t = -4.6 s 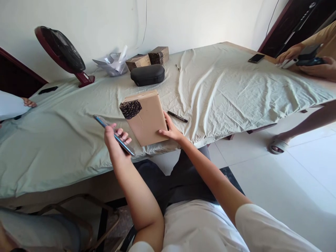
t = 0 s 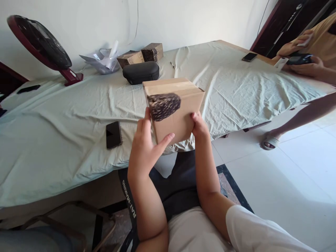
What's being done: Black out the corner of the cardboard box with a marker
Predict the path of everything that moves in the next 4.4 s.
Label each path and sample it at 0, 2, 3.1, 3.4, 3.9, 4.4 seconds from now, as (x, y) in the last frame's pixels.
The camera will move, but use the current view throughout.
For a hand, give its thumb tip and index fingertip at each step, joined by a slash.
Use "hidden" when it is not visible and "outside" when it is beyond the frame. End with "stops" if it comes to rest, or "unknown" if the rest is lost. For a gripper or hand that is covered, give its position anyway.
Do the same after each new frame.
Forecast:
cardboard box with blackened corner: (172, 112) (150, 129) (147, 128) (146, 128) (147, 128) (143, 126)
black marker: hidden hidden hidden (175, 123) (175, 119) (197, 107)
left hand: (172, 134)/(155, 108) (138, 131)/(131, 115) (135, 130)/(127, 116) (134, 131)/(126, 118) (134, 131)/(124, 115) (149, 130)/(121, 111)
right hand: (192, 110)/(181, 101) (168, 112)/(163, 111) unknown

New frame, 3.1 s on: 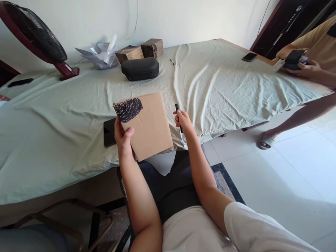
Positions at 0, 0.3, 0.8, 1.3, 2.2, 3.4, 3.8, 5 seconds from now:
cardboard box with blackened corner: (146, 126) (146, 126) (146, 126) (142, 123) (151, 114) (140, 120) (140, 120) (143, 121)
black marker: hidden (174, 121) (175, 117) (200, 104) (191, 128) (200, 109) (182, 106) (179, 121)
left hand: (133, 127)/(126, 113) (133, 128)/(125, 115) (133, 128)/(122, 112) (149, 128)/(120, 107) (165, 133)/(146, 110) (136, 127)/(111, 112) (130, 127)/(117, 115) (139, 140)/(121, 116)

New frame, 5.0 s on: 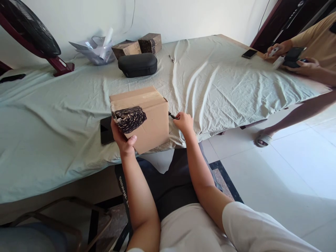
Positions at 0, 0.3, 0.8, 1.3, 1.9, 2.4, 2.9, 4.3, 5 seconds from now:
cardboard box with blackened corner: (141, 119) (140, 119) (140, 118) (134, 118) (133, 118) (134, 118) (138, 117) (138, 110) (138, 104)
black marker: (177, 118) (177, 118) (175, 117) (172, 115) (168, 112) (168, 110) hidden (171, 113) (171, 113)
black marker cap: (170, 114) (169, 114) (170, 115) (163, 109) (161, 107) (162, 104) (164, 103) (165, 107) (165, 107)
left hand: (137, 138)/(118, 113) (136, 138)/(116, 112) (140, 140)/(113, 111) (133, 138)/(108, 115) (130, 138)/(115, 120) (132, 139)/(113, 118) (139, 139)/(113, 113) (118, 115)/(115, 108) unknown
right hand: (176, 121)/(175, 119) (174, 118)/(174, 117) (173, 117)/(172, 115) (171, 116)/(171, 115) (165, 109)/(166, 109) (164, 108)/(166, 108) (164, 110)/(164, 111) unknown

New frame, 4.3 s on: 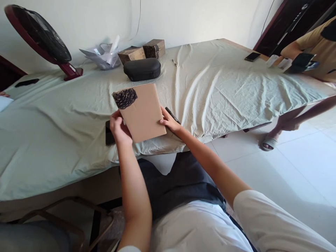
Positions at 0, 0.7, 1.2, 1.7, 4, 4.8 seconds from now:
cardboard box with blackened corner: (142, 112) (142, 106) (142, 108) (142, 110) (153, 115) (145, 107)
blue-edged smartphone: (110, 133) hidden hidden (112, 113) (107, 137) (107, 137)

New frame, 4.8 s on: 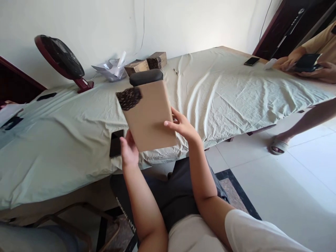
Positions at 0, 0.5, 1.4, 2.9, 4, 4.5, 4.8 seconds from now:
cardboard box with blackened corner: (149, 115) (159, 119) (152, 122) (144, 132) (144, 132) (148, 129) (149, 123)
black marker: hidden hidden hidden (175, 116) (184, 122) (202, 102) (188, 116)
left hand: (124, 135)/(138, 124) (147, 142)/(135, 120) (145, 138)/(143, 123) (145, 140)/(120, 123) (145, 141)/(120, 123) (154, 140)/(127, 119) (160, 140)/(139, 116)

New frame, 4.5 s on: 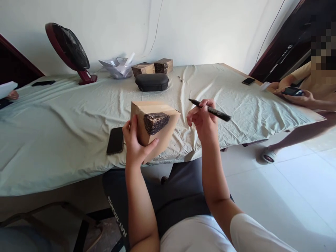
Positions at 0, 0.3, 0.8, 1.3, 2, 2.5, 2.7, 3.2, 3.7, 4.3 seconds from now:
cardboard box with blackened corner: (154, 129) (156, 123) (155, 123) (155, 122) (158, 122) stops
black marker: (210, 110) (201, 120) (193, 124) (192, 119) (194, 119) (193, 119) (191, 118) (199, 114) (192, 120) (201, 117)
left hand: (158, 140)/(135, 116) (163, 141)/(148, 115) (164, 139)/(150, 115) (165, 139)/(154, 114) (167, 138)/(156, 114) stops
right hand: (204, 105)/(199, 107) (181, 114)/(175, 121) (173, 128)/(173, 129) (168, 119)/(173, 120) (168, 118)/(176, 120) (170, 119)/(174, 121) (172, 122)/(176, 124) (175, 116)/(180, 122) (172, 121)/(175, 125) (182, 111)/(186, 123)

